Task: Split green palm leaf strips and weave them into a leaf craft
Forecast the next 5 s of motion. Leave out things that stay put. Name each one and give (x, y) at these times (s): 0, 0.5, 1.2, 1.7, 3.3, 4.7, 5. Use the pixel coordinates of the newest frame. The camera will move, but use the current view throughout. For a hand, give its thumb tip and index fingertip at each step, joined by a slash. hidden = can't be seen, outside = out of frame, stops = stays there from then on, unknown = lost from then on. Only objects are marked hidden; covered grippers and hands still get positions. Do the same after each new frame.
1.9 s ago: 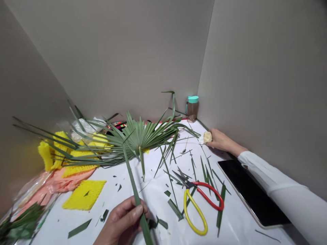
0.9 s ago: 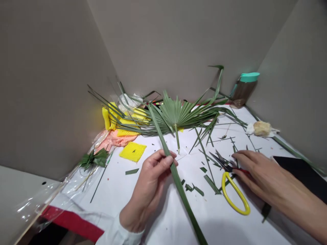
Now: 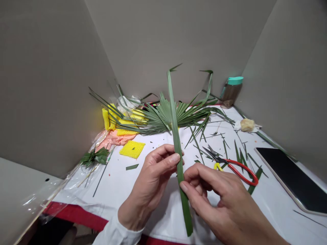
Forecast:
green palm leaf strip with bent forked tip: (177, 143) (186, 147) (213, 136) (231, 135) (266, 141) (217, 136) (217, 136)
left hand: (184, 156)/(181, 155) (194, 165)/(190, 160) (184, 160)/(189, 171) (183, 170)/(185, 175) (185, 181)/(192, 184) (212, 177)/(207, 168) (212, 177)/(206, 165)
right hand: (185, 182)/(188, 195) (194, 180)/(198, 195) (199, 145)/(200, 147) (210, 145)/(208, 147) (231, 160)/(234, 156) (214, 164)/(223, 155) (212, 161)/(221, 153)

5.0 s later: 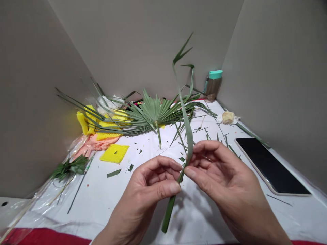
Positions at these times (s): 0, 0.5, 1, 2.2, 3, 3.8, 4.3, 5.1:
green palm leaf strip with bent forked tip: (189, 135) (193, 140) (194, 139) (182, 118) (168, 110) (167, 107) (164, 102) (164, 102)
green palm leaf strip with pointed tip: hidden hidden hidden hidden hidden (157, 116) (181, 129) (217, 101)
right hand: (183, 164)/(192, 154) (181, 167)/(187, 154) (184, 164)/(186, 153) (172, 126)/(174, 131) (166, 105)/(167, 102) (162, 128)/(164, 134) (181, 126)/(185, 140) (206, 107)/(199, 113)

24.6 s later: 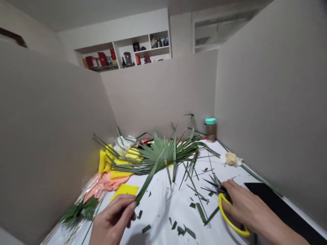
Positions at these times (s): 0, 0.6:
scissors with red and yellow handles: (225, 195) (206, 222)
right hand: (223, 196)/(220, 191) (190, 203)/(189, 200)

